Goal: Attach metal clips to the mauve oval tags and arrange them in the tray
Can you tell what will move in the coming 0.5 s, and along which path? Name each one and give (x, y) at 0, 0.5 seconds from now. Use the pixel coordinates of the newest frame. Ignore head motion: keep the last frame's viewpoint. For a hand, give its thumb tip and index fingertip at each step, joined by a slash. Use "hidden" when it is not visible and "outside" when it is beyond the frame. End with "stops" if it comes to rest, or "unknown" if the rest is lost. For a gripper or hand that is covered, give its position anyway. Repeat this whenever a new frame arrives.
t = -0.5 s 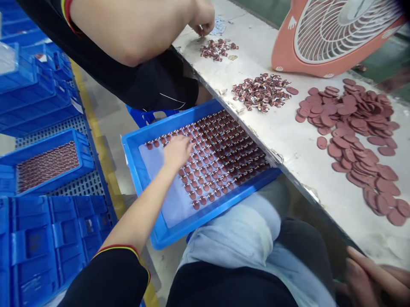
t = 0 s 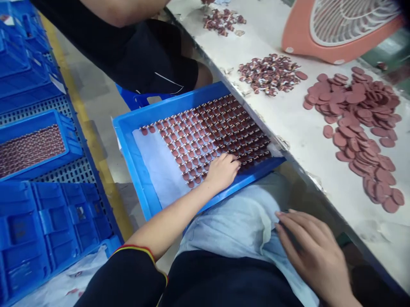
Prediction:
left hand: (240, 167)/(240, 165) (255, 137)/(257, 136)
right hand: (280, 227)/(278, 218) (278, 180)/(293, 151)

